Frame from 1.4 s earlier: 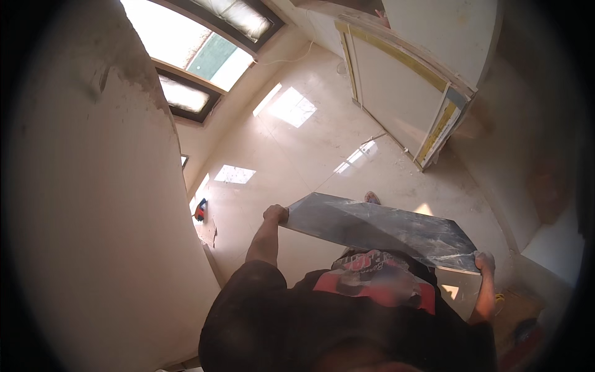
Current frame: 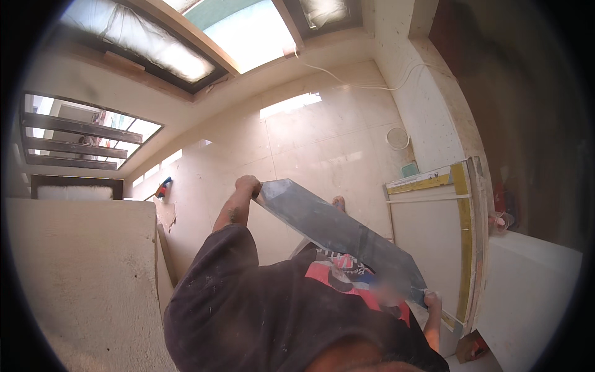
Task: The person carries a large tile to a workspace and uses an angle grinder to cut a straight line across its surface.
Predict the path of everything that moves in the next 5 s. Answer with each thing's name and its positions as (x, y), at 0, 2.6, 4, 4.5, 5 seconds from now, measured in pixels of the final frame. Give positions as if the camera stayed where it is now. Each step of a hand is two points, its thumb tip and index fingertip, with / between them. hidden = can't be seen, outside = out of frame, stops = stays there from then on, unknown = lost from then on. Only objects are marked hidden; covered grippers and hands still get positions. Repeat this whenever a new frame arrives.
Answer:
large blue marble tile: (339, 234) (264, 22) outside outside outside
left hand: (258, 188)/(254, 186) (249, 12)/(252, 11) outside outside outside

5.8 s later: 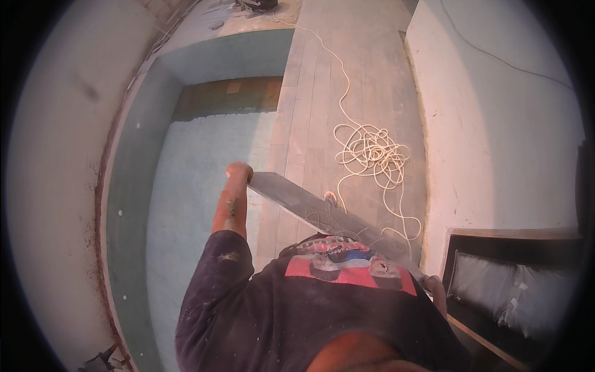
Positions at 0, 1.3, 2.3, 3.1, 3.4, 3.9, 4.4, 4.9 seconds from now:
large blue marble tile: (330, 221) (323, 63) (330, 17) (334, 2) (334, 2) outside outside outside
left hand: (245, 181)/(246, 175) (277, 41)/(278, 41) (291, 11)/(289, 11) outside outside outside outside outside
right hand: (424, 275)/(427, 283) (412, 125)/(417, 136) (400, 40)/(405, 46) (394, 15)/(400, 20) (394, 15)/(398, 18) (387, 1)/(391, 4) outside outside

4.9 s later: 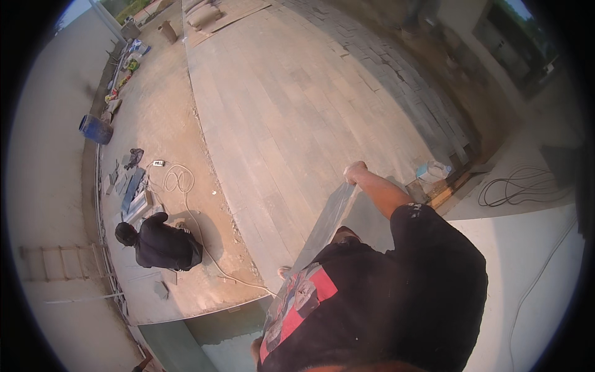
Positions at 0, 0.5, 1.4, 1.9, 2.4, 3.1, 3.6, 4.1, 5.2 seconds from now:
large blue marble tile: (316, 240) (316, 230) (314, 229) (304, 230) (300, 234) (299, 243) (297, 253) (299, 251) (274, 219)
left hand: (267, 336)/(264, 335) (249, 310)/(245, 310) (244, 311)/(242, 312) (258, 321)/(257, 323) (264, 322)/(262, 324) (264, 324)/(262, 325) (270, 329)/(268, 329) (275, 330)/(273, 329) (261, 307)/(262, 310)
right hand: (357, 181)/(354, 179) (354, 173)/(353, 170) (358, 179)/(356, 175) (352, 169)/(350, 166) (348, 164)/(346, 160) (353, 163)/(350, 161) (348, 156)/(349, 153) (345, 151)/(345, 149) (298, 125)/(304, 121)

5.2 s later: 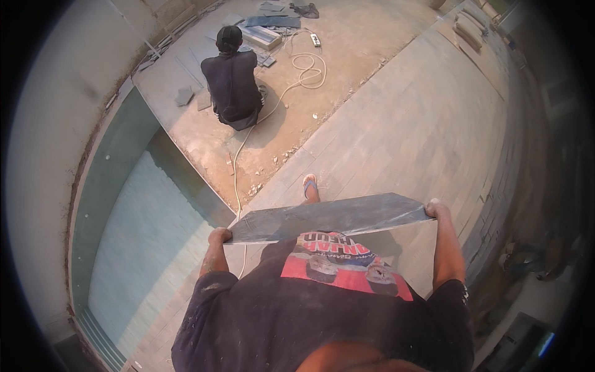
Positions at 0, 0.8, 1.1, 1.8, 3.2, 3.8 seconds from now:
large blue marble tile: (330, 217) (352, 129) (367, 89) (374, 59) (344, 14) (339, 5)
left hand: (228, 231)/(224, 231) (254, 155)/(250, 160) (275, 130)/(269, 141) (303, 93)/(297, 102) (330, 48)/(333, 57) (363, 41)/(373, 49)
right hand: (427, 207)/(431, 209) (434, 120)/(436, 123) (433, 72)/(438, 76) (426, 42)/(429, 45) outside outside

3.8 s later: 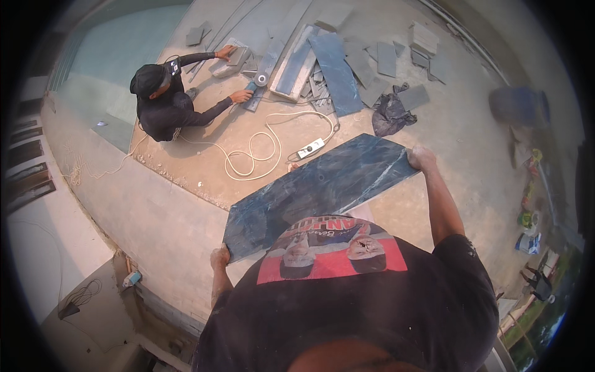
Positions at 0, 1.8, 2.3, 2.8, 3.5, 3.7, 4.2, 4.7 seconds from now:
large blue marble tile: (316, 191) hidden hidden hidden (295, 162) (295, 159) hidden hidden
right hand: (409, 152)/(414, 156) (342, 79)/(343, 85) (361, 71)/(359, 80) (367, 69)/(364, 75) (338, 72)/(347, 66) (300, 82)/(297, 71) (282, 88)/(279, 79) (285, 83)/(287, 78)

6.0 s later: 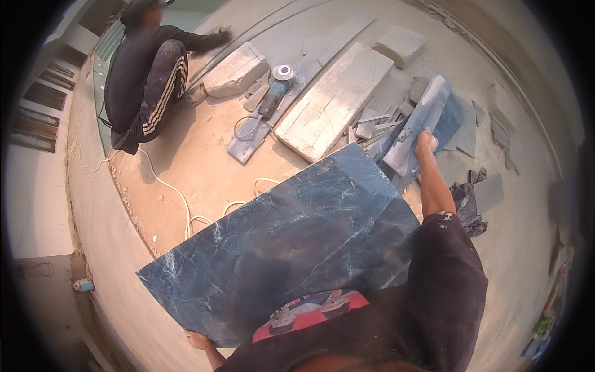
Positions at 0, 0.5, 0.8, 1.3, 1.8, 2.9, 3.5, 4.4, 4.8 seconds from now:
large blue marble tile: hidden (299, 239) (274, 254) (279, 284) outside (132, 135) (164, 105) (208, 102) (208, 103)
narrow dusty blue tile strip: (417, 125) (450, 125) (434, 130) stops
right hand: (430, 127)/(429, 137) (436, 139)/(436, 140) (425, 138)/(424, 142) (428, 207)/(430, 215) unknown

